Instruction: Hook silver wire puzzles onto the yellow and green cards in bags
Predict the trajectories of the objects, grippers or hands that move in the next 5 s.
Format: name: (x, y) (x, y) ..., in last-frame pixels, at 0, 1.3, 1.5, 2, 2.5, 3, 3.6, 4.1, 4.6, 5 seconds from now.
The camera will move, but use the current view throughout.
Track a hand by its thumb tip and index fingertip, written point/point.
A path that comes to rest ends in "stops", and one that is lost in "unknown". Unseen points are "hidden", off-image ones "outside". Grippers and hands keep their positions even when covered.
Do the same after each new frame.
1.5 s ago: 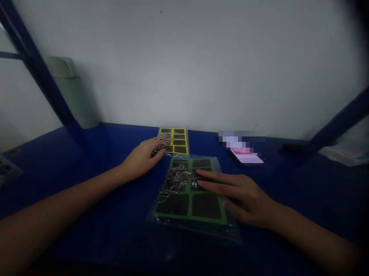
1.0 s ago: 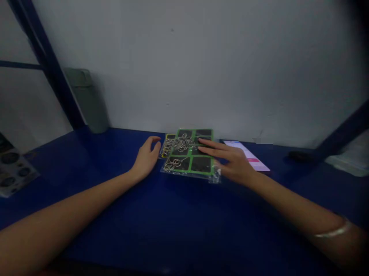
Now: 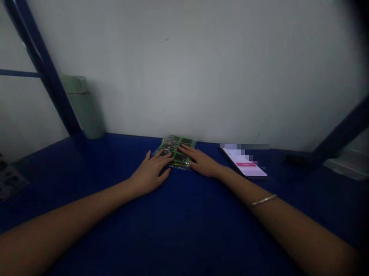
green card with black panels: (177, 150) (199, 183) (199, 186) (195, 188) (196, 187) (196, 188) (225, 179) (219, 179) (216, 184) (217, 184)
clear plastic bag: (176, 152) (199, 187) (200, 189) (197, 189) (197, 190) (196, 191) (188, 188) (179, 177) (178, 182) (179, 181)
bunch of silver wire puzzles: (168, 148) (189, 179) (189, 183) (184, 189) (185, 188) (186, 188) (178, 184) (167, 174) (165, 177) hidden
left hand: (169, 171)/(176, 161) (189, 184)/(197, 167) (189, 184)/(196, 176) (186, 184)/(189, 183) (186, 184)/(189, 182) (187, 185)/(189, 183) (185, 191)/(180, 181) (171, 179)/(171, 170) (178, 177)/(180, 171) (180, 184)/(185, 164)
right hand: (186, 162)/(178, 148) (217, 190)/(203, 182) (219, 189)/(204, 177) (224, 167)/(223, 153) (221, 186)/(218, 153) (220, 190)/(209, 167) (241, 174)/(235, 157) (241, 189)/(220, 179) (245, 184)/(223, 185) (219, 199)/(212, 184)

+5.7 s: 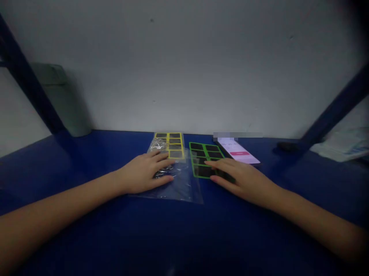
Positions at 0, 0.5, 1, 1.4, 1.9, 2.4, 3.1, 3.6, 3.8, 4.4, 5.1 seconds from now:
green card with black panels: (208, 159) (203, 148) (200, 143) stops
clear plastic bag: (170, 178) (170, 178) (177, 184) (182, 185) hidden hidden (159, 148) (166, 160) (167, 161) (159, 157) (159, 157)
bunch of silver wire puzzles: hidden (165, 172) (169, 180) (176, 193) (192, 196) (205, 199) (203, 197) (206, 210) (206, 208) (219, 219) (212, 216)
left hand: (172, 179)/(178, 162) (173, 179)/(177, 167) (183, 186)/(183, 176) (189, 187)/(186, 177) unknown
right hand: (214, 178)/(204, 163) (213, 178)/(204, 155) (214, 174)/(207, 154) (215, 175)/(207, 156) (214, 177)/(207, 165) (216, 178)/(207, 159) (208, 201)/(195, 175) (207, 245)/(181, 202) (205, 231)/(184, 208) (217, 242)/(196, 217) (186, 156)/(181, 154)

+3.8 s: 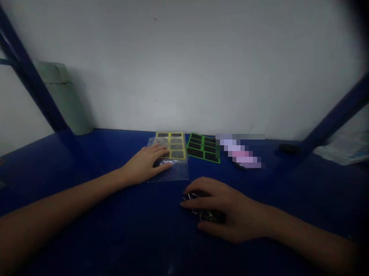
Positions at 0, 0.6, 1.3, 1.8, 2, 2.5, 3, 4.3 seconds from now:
yellow card with black panels: (170, 145) (170, 145) (170, 145) (164, 145) (164, 142) (165, 143) (173, 140) (195, 161)
clear plastic bag: (167, 161) (159, 157) (159, 157) (159, 157) (159, 158) (163, 159) (166, 163) (157, 140)
clear plastic bag: (169, 145) (169, 145) (169, 145) (162, 145) (163, 142) (164, 143) (171, 141) (192, 164)
bunch of silver wire puzzles: (204, 209) (216, 221) (210, 217) stops
bunch of silver wire puzzles: (158, 145) (158, 145) (158, 145) (155, 142) (156, 142) (157, 144) hidden (181, 157)
left hand: (172, 166)/(172, 154) (166, 160)/(165, 151) (155, 157)/(156, 151) (155, 158)/(156, 151) (157, 159)/(158, 151) (161, 163)/(164, 152) (161, 167)/(167, 152) (155, 162)/(162, 157)
right hand: (203, 233)/(182, 209) (214, 245)/(193, 219) (186, 157)/(180, 154) (184, 149)/(175, 140) (184, 149)/(176, 133) (178, 149)/(175, 134) (182, 142)/(178, 134) (212, 170)/(195, 165)

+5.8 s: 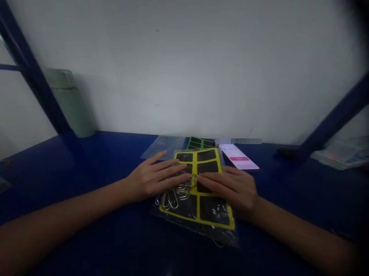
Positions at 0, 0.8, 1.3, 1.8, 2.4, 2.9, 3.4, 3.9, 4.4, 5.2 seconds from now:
yellow card with black panels: (195, 182) (193, 180) (191, 179) (191, 178) (192, 180) (204, 182) (232, 172) (217, 161) (205, 158) (203, 155)
clear plastic bag: (195, 187) (192, 182) (188, 179) (190, 178) (187, 182) (193, 186) (179, 184) (180, 188) stops
bunch of silver wire puzzles: (178, 191) (176, 188) (174, 186) (172, 184) (172, 187) (172, 194) (166, 192) (167, 194) (168, 196) (171, 197)
left hand: (172, 181)/(188, 176) (173, 180)/(186, 174) (168, 177)/(182, 172) (167, 176)/(181, 170) (167, 178)/(182, 174) (165, 180)/(179, 179) (162, 178)/(174, 179) (165, 181)/(177, 182) (166, 181)/(178, 182) (164, 182)/(175, 179)
right hand: (209, 190)/(198, 181) (214, 187)/(201, 180) (223, 173)/(215, 165) (220, 178)/(232, 167) (215, 187)/(202, 180) (222, 183)/(216, 177) (248, 160)/(267, 143) (234, 159)/(234, 150) (227, 165)/(212, 158) (217, 180)/(225, 182)

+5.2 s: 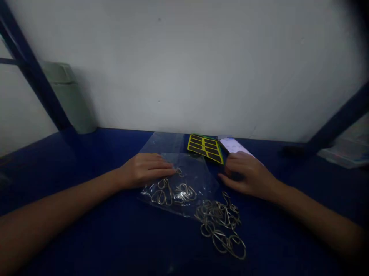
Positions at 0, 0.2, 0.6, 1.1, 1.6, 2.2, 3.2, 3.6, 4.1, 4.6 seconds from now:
clear plastic bag: (180, 185) (178, 185) (185, 183) (185, 191) (184, 186) (178, 171) (164, 144) (164, 145) (164, 147) (158, 154)
bunch of silver wire puzzles: (171, 192) (170, 191) (173, 194) (178, 202) (184, 199) (203, 202) hidden hidden hidden hidden
left hand: (163, 177)/(175, 174) (163, 177)/(175, 173) (165, 178)/(177, 176) (168, 180)/(177, 175) (169, 170)/(182, 163) (162, 154)/(173, 150) (140, 151)/(157, 139) (152, 142)/(156, 134) (166, 166)/(177, 158) (172, 171)/(172, 166)
right hand: (220, 176)/(227, 178) (212, 187)/(230, 189) (222, 171)/(214, 174) (216, 204)/(202, 171) (215, 209)/(200, 164) (215, 215)/(196, 170) (217, 215)/(197, 186) (215, 183)/(204, 171) (212, 186)/(200, 176) (212, 184)/(201, 175)

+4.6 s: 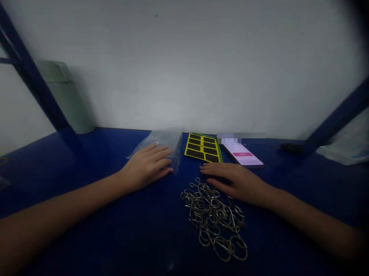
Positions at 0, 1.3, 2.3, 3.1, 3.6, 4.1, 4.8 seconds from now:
yellow card with black panels: (202, 146) (202, 146) (208, 151) (209, 155) (214, 166) (222, 180) (212, 175)
clear plastic bag: (157, 153) (179, 182) (165, 164) (166, 163) (163, 163) (160, 162) (167, 173)
left hand: (170, 170)/(171, 164) (178, 195)/(187, 161) (168, 163)/(170, 150) (166, 161)/(169, 150) (164, 161)/(168, 150) (162, 159)/(167, 151) (169, 170)/(177, 158)
right hand: (211, 182)/(200, 173) (216, 172)/(202, 168) (216, 169)/(210, 159) (227, 173)/(211, 166) (226, 180)/(206, 166) (236, 187)/(214, 182) (222, 183)/(203, 174)

